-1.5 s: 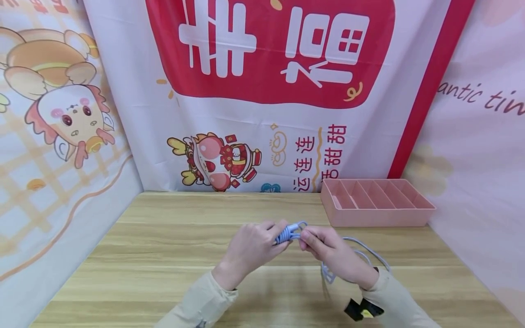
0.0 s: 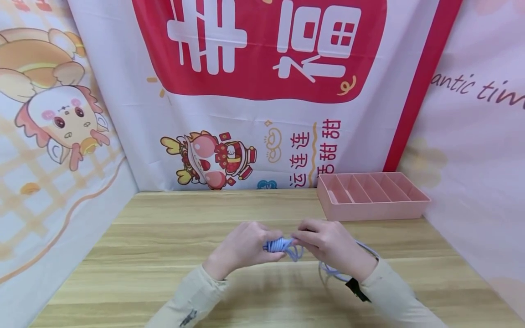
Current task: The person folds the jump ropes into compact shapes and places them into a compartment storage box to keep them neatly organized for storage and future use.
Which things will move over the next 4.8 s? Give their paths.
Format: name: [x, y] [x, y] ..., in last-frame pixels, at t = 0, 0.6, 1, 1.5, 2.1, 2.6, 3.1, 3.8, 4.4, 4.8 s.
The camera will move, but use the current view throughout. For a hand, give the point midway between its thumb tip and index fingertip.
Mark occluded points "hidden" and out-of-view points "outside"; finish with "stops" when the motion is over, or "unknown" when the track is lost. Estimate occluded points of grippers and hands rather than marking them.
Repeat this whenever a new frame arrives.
light blue jump rope: [282, 245] [284, 248] [284, 245] [286, 245] [286, 244] [272, 219] [261, 204] [259, 204] [257, 203] [266, 215]
left hand: [279, 249] [284, 251] [282, 250] [289, 247] [290, 247] [276, 219] [263, 202] [261, 200] [261, 201] [271, 214]
right hand: [288, 240] [290, 235] [291, 233] [294, 236] [293, 236] [294, 237] [292, 237] [299, 223] [296, 232] [298, 234]

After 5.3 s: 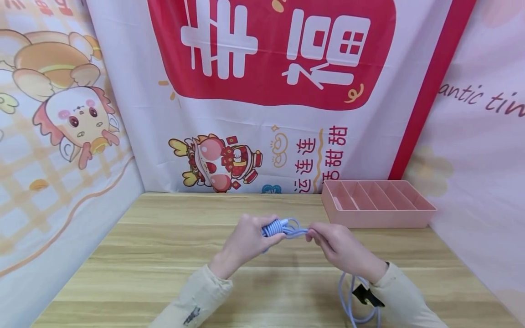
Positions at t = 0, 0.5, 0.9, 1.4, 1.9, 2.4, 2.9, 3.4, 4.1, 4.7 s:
light blue jump rope: [276, 227] [283, 232] [290, 242] [292, 245] [291, 246] [292, 250] [295, 258] [296, 258] [301, 255] [300, 253]
left hand: [280, 227] [286, 237] [294, 243] [295, 245] [294, 246] [295, 254] [300, 262] [296, 259] [307, 255] [307, 253]

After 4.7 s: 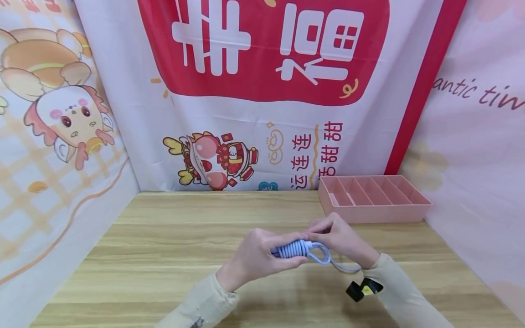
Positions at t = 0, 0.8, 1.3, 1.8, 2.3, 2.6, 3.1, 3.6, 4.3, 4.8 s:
light blue jump rope: [294, 249] [279, 222] [271, 215] [274, 220] [281, 226] [279, 221] [286, 227] [287, 234] [281, 230] [279, 229]
left hand: [301, 249] [286, 221] [277, 212] [280, 218] [285, 217] [285, 218] [290, 224] [292, 236] [278, 232] [277, 229]
right hand: [296, 235] [288, 240] [286, 242] [291, 241] [294, 245] [293, 247] [292, 244] [294, 245] [299, 238] [302, 233]

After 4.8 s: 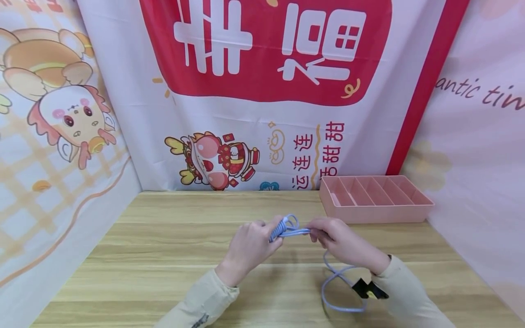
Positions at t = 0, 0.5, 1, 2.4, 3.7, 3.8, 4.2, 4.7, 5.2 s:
light blue jump rope: [281, 229] [280, 228] [288, 248] [294, 253] [279, 220] [278, 219] [275, 214] stops
left hand: [278, 229] [278, 229] [290, 248] [300, 254] [285, 220] [283, 218] [279, 213] [277, 211] [276, 210]

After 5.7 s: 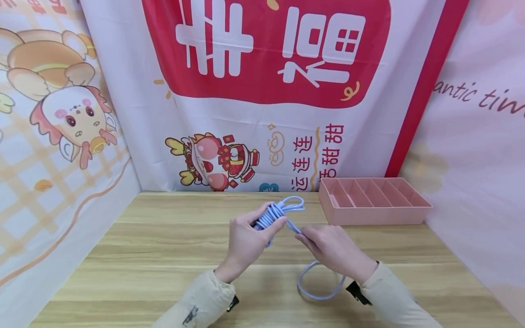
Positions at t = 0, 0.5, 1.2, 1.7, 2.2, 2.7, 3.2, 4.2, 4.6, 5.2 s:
light blue jump rope: [272, 215] [281, 227] [286, 233] [278, 226] [267, 216] [275, 226] [289, 244] [285, 238] [284, 242] [299, 258]
left hand: [277, 212] [288, 228] [284, 233] [275, 225] [265, 219] [272, 226] [293, 246] [283, 238] [282, 242] [298, 264]
right hand: [297, 241] [296, 240] [293, 243] [292, 240] [294, 234] [297, 237] [294, 240] [297, 244] [311, 241] [307, 236]

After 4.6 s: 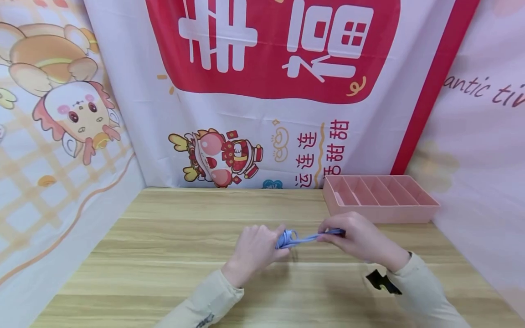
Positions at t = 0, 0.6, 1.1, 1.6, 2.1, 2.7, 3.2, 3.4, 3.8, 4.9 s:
light blue jump rope: [286, 240] [301, 256] [303, 252] [288, 223] [283, 216] [286, 234] [295, 250] [294, 251] [294, 249] [294, 243]
left hand: [285, 239] [300, 261] [308, 252] [290, 220] [284, 214] [293, 234] [299, 258] [298, 260] [293, 251] [294, 246]
right hand: [314, 239] [310, 233] [310, 238] [304, 239] [298, 240] [301, 261] [305, 267] [301, 268] [296, 262] [299, 251]

